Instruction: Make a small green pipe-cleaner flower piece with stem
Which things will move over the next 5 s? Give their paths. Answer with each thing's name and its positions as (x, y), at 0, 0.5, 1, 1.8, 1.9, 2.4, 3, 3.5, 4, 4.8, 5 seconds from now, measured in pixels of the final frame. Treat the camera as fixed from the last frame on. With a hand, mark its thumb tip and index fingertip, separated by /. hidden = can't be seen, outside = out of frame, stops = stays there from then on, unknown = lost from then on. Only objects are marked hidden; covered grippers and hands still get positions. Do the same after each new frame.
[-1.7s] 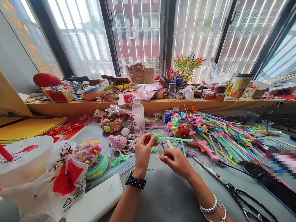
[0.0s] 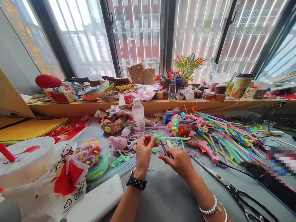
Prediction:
small silver scissors: (164, 150) (182, 142) (167, 146) (166, 146) (164, 150) (164, 151) (169, 144) (165, 149) (166, 148) (164, 149) (164, 150)
right hand: (160, 155)/(169, 160) (179, 148)/(176, 157) (167, 151)/(161, 159) (164, 150)/(165, 160) (162, 156)/(163, 163) (160, 157)/(164, 163) (165, 149)/(168, 160) (159, 159)/(161, 165) (162, 152)/(168, 162) (159, 158)/(168, 156) (160, 159)/(168, 156)

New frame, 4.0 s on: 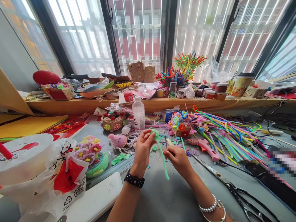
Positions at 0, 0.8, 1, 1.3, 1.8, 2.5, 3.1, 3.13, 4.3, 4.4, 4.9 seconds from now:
small silver scissors: (166, 146) (165, 147) (164, 148) (164, 148) (165, 151) (166, 147) (163, 149) (162, 149) (163, 152) (163, 151) (166, 145)
left hand: (155, 134)/(152, 131) (159, 136)/(156, 135) (159, 136)/(156, 135) (159, 135)/(156, 135) (159, 135)/(155, 135) (160, 136)/(157, 135) (156, 135)/(152, 133) (156, 135)/(152, 133) (157, 137)/(155, 134) stops
right hand: (162, 150)/(168, 160) (160, 155)/(168, 154) (160, 156)/(169, 154) (160, 157)/(168, 154) (160, 157)/(167, 161) (161, 154)/(163, 162) (159, 155)/(169, 163) (159, 155)/(169, 163) (158, 161)/(170, 166) (158, 161)/(170, 164) (167, 152)/(166, 162)

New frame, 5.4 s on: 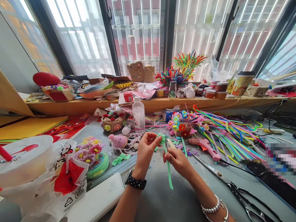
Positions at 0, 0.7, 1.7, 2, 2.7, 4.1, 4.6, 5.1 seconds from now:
green pipe-cleaner flower with stem: (163, 139) (160, 139) (158, 138) (157, 138) (157, 138) (157, 138) (165, 144) (168, 140)
small silver scissors: (166, 147) (165, 148) (165, 149) (165, 149) (165, 149) (169, 143) (178, 141) (184, 140)
left hand: (162, 137)/(157, 137) (160, 137)/(153, 132) (159, 136)/(150, 129) (157, 136)/(148, 129) (158, 136)/(150, 129) (159, 136)/(148, 131) (166, 143)/(168, 141) (169, 142)/(169, 144)
right hand: (165, 154)/(166, 163) (166, 155)/(165, 162) (162, 156)/(169, 164) (161, 155)/(170, 164) (161, 154)/(170, 163) (166, 150)/(167, 159) (169, 145)/(169, 147) (174, 141)/(173, 142)

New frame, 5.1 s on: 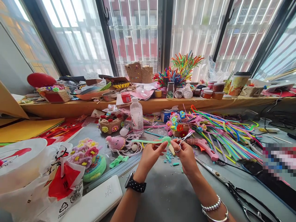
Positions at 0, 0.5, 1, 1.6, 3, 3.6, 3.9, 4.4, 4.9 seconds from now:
green pipe-cleaner flower with stem: (166, 141) (158, 139) (158, 140) (155, 138) stops
small silver scissors: (182, 141) (163, 150) (162, 150) (164, 147) (162, 151) (162, 150) (163, 150) (162, 150) (166, 146)
left hand: (167, 143)/(167, 145) (159, 138)/(158, 139) (159, 138)/(157, 140) (156, 136)/(155, 136) (155, 137)/(154, 136) (156, 137)/(155, 137) (156, 137)/(155, 137) (156, 137)/(155, 137) (154, 135)/(154, 136)
right hand: (172, 142)/(171, 143) (161, 154)/(159, 162) (156, 155)/(161, 164) (158, 154)/(166, 164) (157, 157)/(168, 167) (155, 159)/(168, 165) (155, 158)/(166, 165) (155, 159)/(165, 167) (160, 152)/(168, 161)

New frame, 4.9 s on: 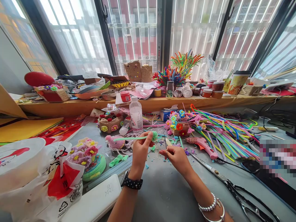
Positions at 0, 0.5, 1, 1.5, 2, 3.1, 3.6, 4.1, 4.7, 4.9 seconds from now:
green pipe-cleaner flower with stem: (154, 136) (155, 137) (158, 140) (159, 143) (160, 145) (162, 149) (164, 148) (165, 143) stops
small silver scissors: (166, 145) (164, 150) (165, 151) (165, 151) (166, 153) (161, 161) stops
left hand: (153, 134)/(153, 135) (158, 137)/(156, 135) (160, 140)/(158, 141) (159, 143)/(161, 142) (160, 144)/(160, 147) (163, 146)/(162, 148) (165, 145)/(163, 147) (160, 142)/(159, 138) (161, 139)/(159, 141) (164, 143)/(162, 144)
right hand: (159, 151)/(167, 160) (160, 160)/(165, 163) (163, 158)/(166, 159) (164, 157)/(167, 157) (168, 157)/(168, 156) (166, 144)/(164, 149) (171, 141)/(169, 141) (168, 143)/(169, 145) (166, 144)/(166, 147) (168, 142)/(165, 145)

